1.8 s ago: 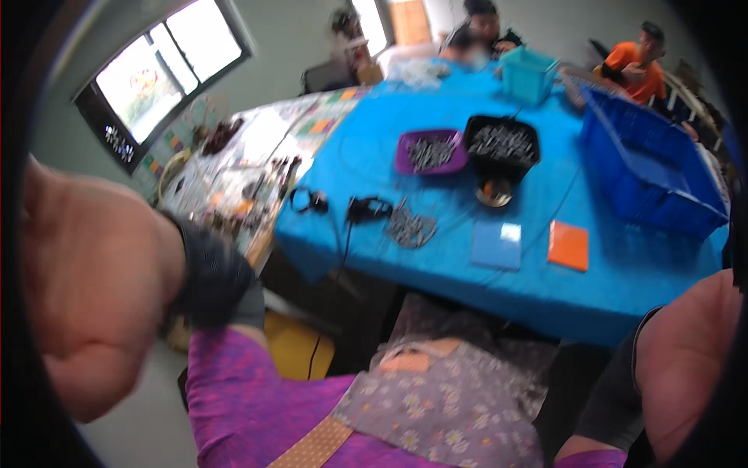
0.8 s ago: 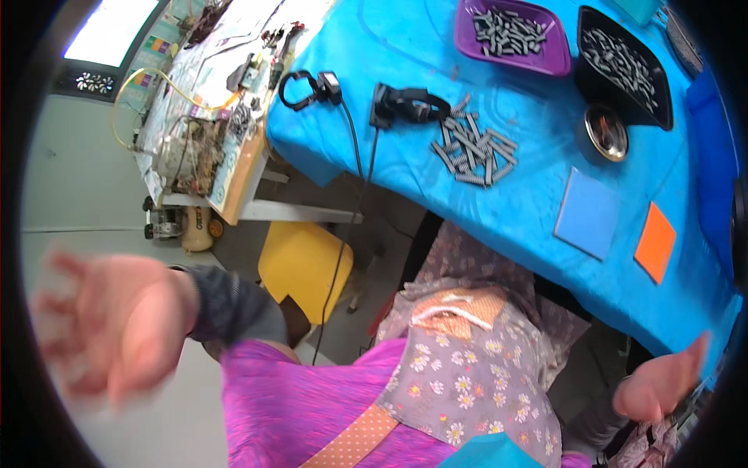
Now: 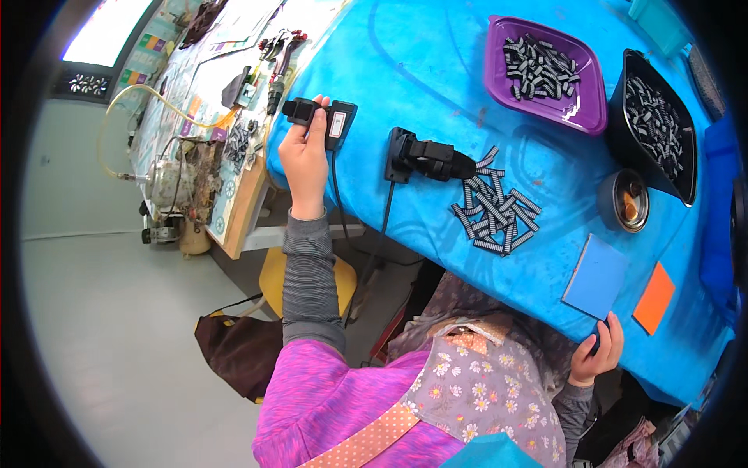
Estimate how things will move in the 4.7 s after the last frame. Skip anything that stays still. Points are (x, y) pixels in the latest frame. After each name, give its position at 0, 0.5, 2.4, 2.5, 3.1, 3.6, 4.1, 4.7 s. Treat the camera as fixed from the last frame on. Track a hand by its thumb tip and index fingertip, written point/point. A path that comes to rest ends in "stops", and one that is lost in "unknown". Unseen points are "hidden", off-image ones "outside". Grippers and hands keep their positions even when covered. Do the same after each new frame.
black wrist camera with strap: (427, 158) (427, 158) hidden hidden (677, 324) (601, 317) (599, 313) (587, 324)
left hand: (318, 110)/(320, 99) (381, 166)/(351, 154) unknown

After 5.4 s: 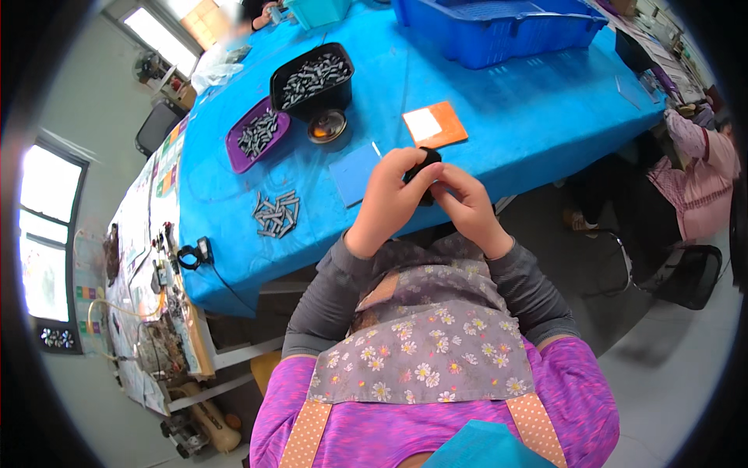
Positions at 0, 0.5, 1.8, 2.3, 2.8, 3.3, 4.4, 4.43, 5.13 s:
black wrist camera with strap: (425, 171) (423, 175) (469, 197) (504, 189) (499, 206) (431, 74) (394, 42) (391, 42) (403, 46)
left hand: (435, 169)/(430, 166) (438, 200)/(427, 193) (460, 220)/(460, 211) (479, 206)/(481, 190) (519, 234)/(509, 222) (338, 235)/(340, 226) (311, 241)/(311, 241) stops
right hand: (429, 188)/(423, 176) (413, 149)/(401, 160) (444, 85)/(460, 52) (536, 44)/(520, 28) (390, 85)/(393, 77) (360, 50)/(354, 48) outside outside outside

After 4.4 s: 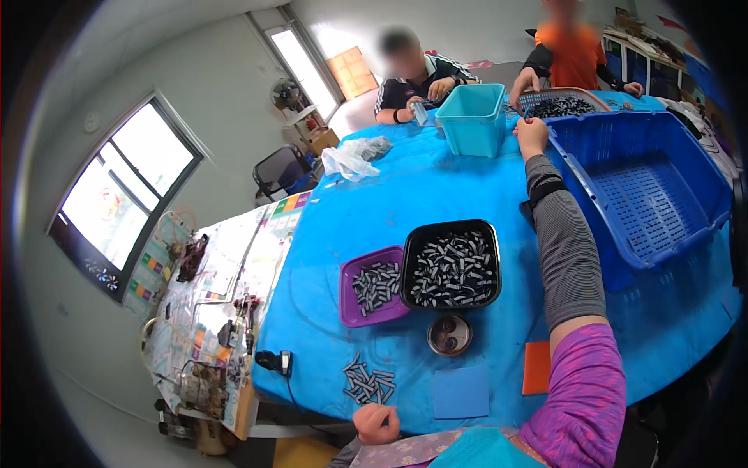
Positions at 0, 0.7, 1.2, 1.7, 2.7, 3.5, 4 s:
black wrist camera with strap: (538, 201) (547, 206) (578, 299) (590, 417) (591, 403) (571, 412) (565, 437)
left hand: (391, 408)/(391, 409) (392, 406)/(392, 409) (451, 421)/(455, 422) (578, 430)/(583, 415) (572, 410)/(563, 370) (583, 419)/(584, 408) (563, 424)/(578, 391)
right hand: (516, 117)/(517, 124) (530, 114)/(531, 111) (566, 148)/(561, 145) (626, 212)/(620, 201) (633, 248)/(629, 245) (584, 289)/(585, 286) (627, 298)/(618, 298)

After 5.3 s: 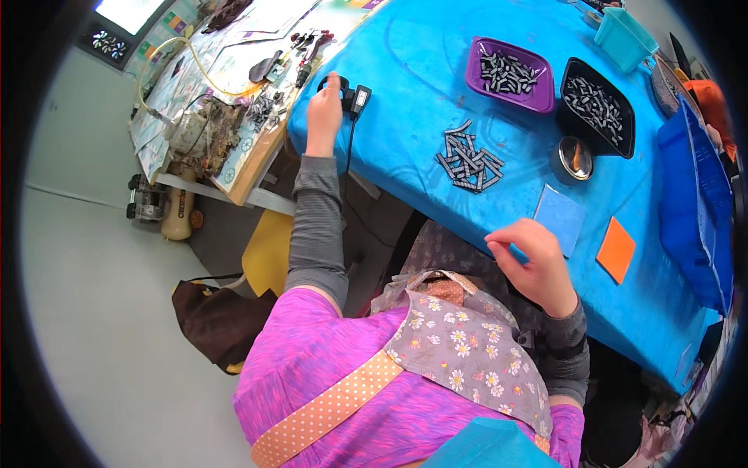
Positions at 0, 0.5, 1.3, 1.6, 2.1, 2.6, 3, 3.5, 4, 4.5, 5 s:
black wrist camera with strap: hidden (545, 337) (539, 345) (541, 343) (529, 338) (540, 350) (532, 356) (531, 346) (529, 337) (532, 340) (513, 331)
black wrist camera with strap and white label: (347, 96) (427, 166) (487, 251) (494, 241) (496, 259) (467, 310) (472, 290) (491, 324) (451, 276) (456, 238) (452, 201)
left hand: (329, 75)/(335, 98) (397, 167)/(420, 144) (491, 258)/(511, 266) (508, 218)/(527, 197) (526, 273)/(554, 240) (537, 311)/(592, 297) (604, 371)/(632, 359) (631, 321)/(612, 393) (674, 339)/(662, 326) (647, 146)/(639, 146) outside
right hand: (496, 245)/(497, 239) (483, 195)/(487, 166) (494, 235)/(486, 215) (504, 231)/(493, 217) (505, 225)/(504, 214) (488, 255)/(487, 239) (484, 268)/(483, 265) (477, 271)/(491, 263) (461, 219)/(456, 224) (497, 212)/(471, 218) (460, 193)/(451, 204)

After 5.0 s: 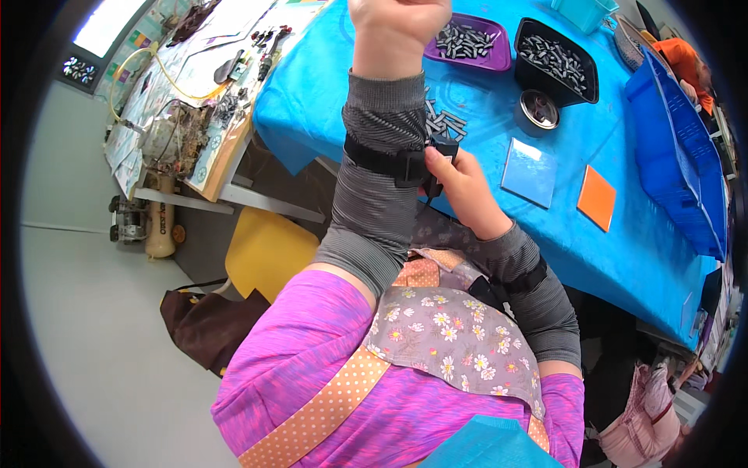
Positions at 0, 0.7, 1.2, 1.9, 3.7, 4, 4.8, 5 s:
black wrist camera with strap: (500, 288) (512, 293) (591, 263) (578, 253) (527, 267) (554, 269) (553, 285) (547, 289)
black wrist camera with strap and white label: (415, 165) (398, 160) (413, 238) (423, 245) (374, 235) (377, 231) (418, 234) (413, 240)
short black and white ribbon strip: hidden hidden hidden hidden (463, 133) (506, 121) (539, 161) (538, 162)
left hand: outside outside (543, 256)/(562, 225) (587, 271)/(587, 255) (450, 136)/(451, 128) (436, 110)/(437, 92) (530, 164)/(540, 154) (528, 169)/(539, 154)
right hand: (420, 152)/(414, 166) (403, 177)/(413, 207) (719, 145)/(682, 125) (681, 188)/(660, 167) (474, 135)/(478, 130) (524, 125)/(522, 128) (540, 168)/(549, 164) (543, 167)/(551, 163)

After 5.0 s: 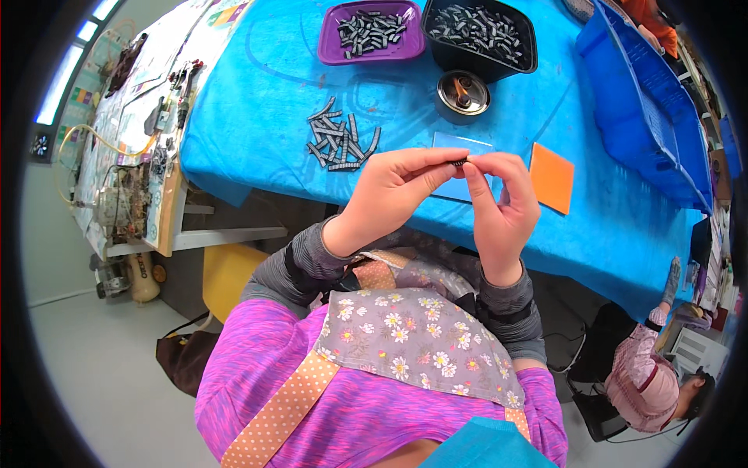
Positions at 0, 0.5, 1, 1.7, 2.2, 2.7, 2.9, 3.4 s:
black wrist camera with strap: (483, 309) (495, 314) (497, 306) (496, 292) (515, 301) (515, 304) (515, 303) (508, 299)
black wrist camera with strap and white label: (327, 278) (335, 274) (338, 271) (335, 267) (356, 246) (356, 259) (359, 257) (365, 254)
short black and white ribbon strip: (459, 163) (457, 162) (461, 163) (435, 137) (445, 102) (429, 108) (438, 105) (445, 100)
left hand: (448, 174)/(462, 152) (448, 170)/(458, 148) (448, 169)/(450, 161) (426, 138)/(428, 138) (441, 105)/(437, 101) (426, 112)/(422, 110) (432, 109)/(429, 107) (439, 104)/(437, 104)
right hand: (467, 168)/(475, 163) (468, 169)/(473, 164) (472, 167)/(472, 167) (450, 195)/(474, 143) (537, 180)/(572, 168) (532, 185)/(574, 172) (532, 185)/(574, 171) (518, 179)/(568, 161)

